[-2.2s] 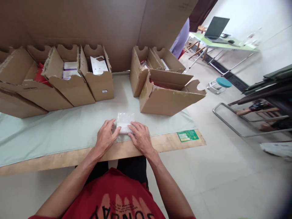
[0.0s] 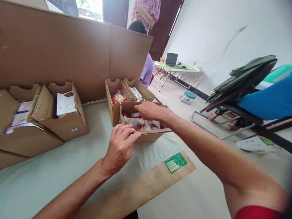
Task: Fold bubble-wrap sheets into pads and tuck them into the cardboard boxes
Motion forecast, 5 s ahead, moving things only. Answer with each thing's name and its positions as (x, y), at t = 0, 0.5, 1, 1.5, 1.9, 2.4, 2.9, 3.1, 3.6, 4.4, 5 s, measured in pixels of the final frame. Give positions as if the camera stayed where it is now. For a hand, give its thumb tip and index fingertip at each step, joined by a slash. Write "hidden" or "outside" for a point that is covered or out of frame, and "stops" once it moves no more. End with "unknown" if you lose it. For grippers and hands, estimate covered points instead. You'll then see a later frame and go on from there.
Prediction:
bubble-wrap sheet: (136, 114) (142, 115) (139, 119) (96, 142) (82, 155) (84, 154) (80, 141) (81, 136) (89, 126) (86, 99) (86, 99)
cardboard box with red-and-white snack packets: (144, 125) (144, 125) (141, 131) (100, 156) (87, 172) (87, 165) (83, 150) (85, 144) (97, 129) (91, 102) (91, 102)
left hand: (132, 136)/(142, 135) (118, 138)/(119, 121) (127, 138)/(120, 123) (68, 187)/(59, 158) outside/(47, 186) (69, 206)/(60, 182) (81, 185)/(74, 170) (84, 180)/(75, 164) (99, 163)/(85, 149) (96, 148)/(92, 136) (66, 188)/(72, 177)
right hand: (141, 113)/(137, 112) (169, 107)/(164, 105) (156, 138)/(158, 132) (125, 171)/(130, 151) (119, 176)/(123, 159) (119, 151)/(122, 134) (109, 134)/(110, 120) (107, 129)/(105, 118) (118, 132)/(111, 124) (114, 136)/(112, 133) (70, 120)/(65, 122)

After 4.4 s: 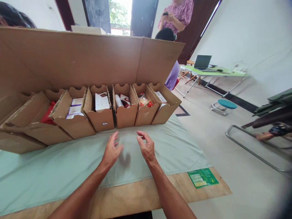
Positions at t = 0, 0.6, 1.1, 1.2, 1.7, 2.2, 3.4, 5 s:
cardboard box with white carton: (100, 109) (101, 110) (133, 157) (133, 157) (134, 156) (144, 160) (145, 131) (143, 127)
left hand: (121, 144)/(118, 133) (97, 170)/(101, 163) (102, 175)/(93, 156) (107, 175)/(96, 154) (124, 186)/(114, 161) (127, 191)/(123, 165) (129, 155)/(121, 138) outside/(2, 192)
right hand: (138, 136)/(136, 133) (107, 117)/(103, 117) (183, 191)/(177, 173) (188, 191)/(188, 164) (150, 182)/(147, 169) (154, 196)/(154, 192) (159, 145)/(161, 134) unknown

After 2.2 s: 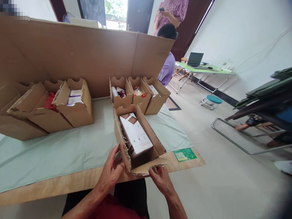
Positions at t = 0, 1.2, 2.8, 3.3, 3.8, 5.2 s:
cardboard box with white carton: (138, 139) (139, 117) (138, 113) stops
bubble-wrap sheet: hidden hidden outside (96, 157) (100, 157) (84, 179)
left hand: (125, 161)/(121, 144) (125, 138)/(118, 124) (9, 169)/(17, 167) (110, 159)/(112, 154) (85, 166)/(88, 162) (65, 173)/(64, 177)
right hand: (146, 165)/(146, 164) (151, 129)/(153, 121) unknown

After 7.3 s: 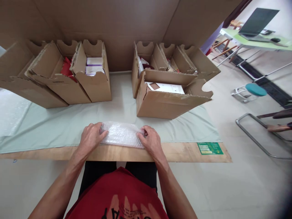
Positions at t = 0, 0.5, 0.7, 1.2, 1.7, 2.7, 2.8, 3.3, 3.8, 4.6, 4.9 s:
bubble-wrap sheet: (122, 134) (124, 134) (123, 132) (122, 131) (125, 130) (124, 136) (124, 134) (123, 135) (128, 146) (209, 83) (191, 86)
left hand: (105, 131)/(102, 130) (115, 125)/(120, 116) (118, 157)/(126, 145) (120, 154)/(126, 147) (118, 141)/(120, 137) (116, 142)/(119, 134) (117, 136)/(118, 129) (115, 132)/(114, 125) (123, 151)/(128, 138) (130, 141)/(134, 137) (130, 141)/(134, 138)
right hand: (139, 133)/(140, 133) (132, 145)/(134, 131) (131, 146)/(133, 131) (134, 144)/(136, 134) (131, 141)/(130, 133) (130, 139)/(125, 135) (131, 134)/(128, 130) (126, 132)/(126, 128) (141, 146)/(144, 127) (220, 79)/(220, 79) (194, 84)/(193, 85)

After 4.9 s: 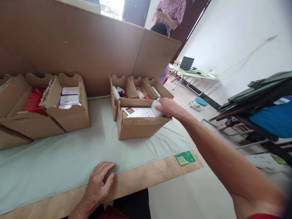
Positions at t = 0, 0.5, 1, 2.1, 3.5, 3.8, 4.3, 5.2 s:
cardboard box with white carton: (141, 120) (141, 120) (141, 120) (144, 125) (90, 145) (91, 138) (98, 120) (100, 96)
bubble-wrap sheet: (157, 109) (156, 111) (158, 113) (160, 119) (106, 119) (103, 113) (100, 102) hidden
left hand: (112, 171)/(116, 166) (112, 170)/(116, 165) (112, 170)/(116, 165) (132, 138)/(123, 121) (96, 198)/(80, 180) (102, 189)/(90, 170) (116, 163)/(105, 145) (105, 143)/(102, 131)
right hand: (158, 108)/(158, 108) (155, 109)/(155, 108) (158, 112)/(157, 109) (157, 134)/(158, 129) (114, 132)/(118, 115) (112, 124)/(114, 110) (117, 124)/(113, 121) (119, 124)/(116, 123)

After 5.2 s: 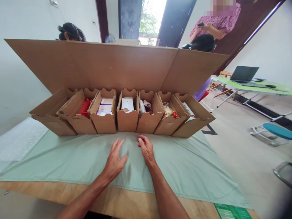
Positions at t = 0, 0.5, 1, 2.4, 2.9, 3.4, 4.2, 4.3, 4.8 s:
cardboard box with white-and-purple packs: (104, 112) (104, 112) (107, 134) (166, 136) stops
narrow bubble-wrap sheet: hidden hidden hidden hidden outside (47, 156) (114, 175) (115, 172) (110, 166)
left hand: (124, 154)/(123, 141) (99, 170)/(104, 162) (83, 166)/(80, 154) (93, 192)/(101, 180) (3, 151)/(3, 148) (51, 175)/(54, 174) (105, 189)/(110, 182) (103, 192)/(108, 187) (94, 186)/(96, 176)
right hand: (139, 138)/(138, 136) (109, 125)/(108, 112) (117, 150)/(115, 152) unknown

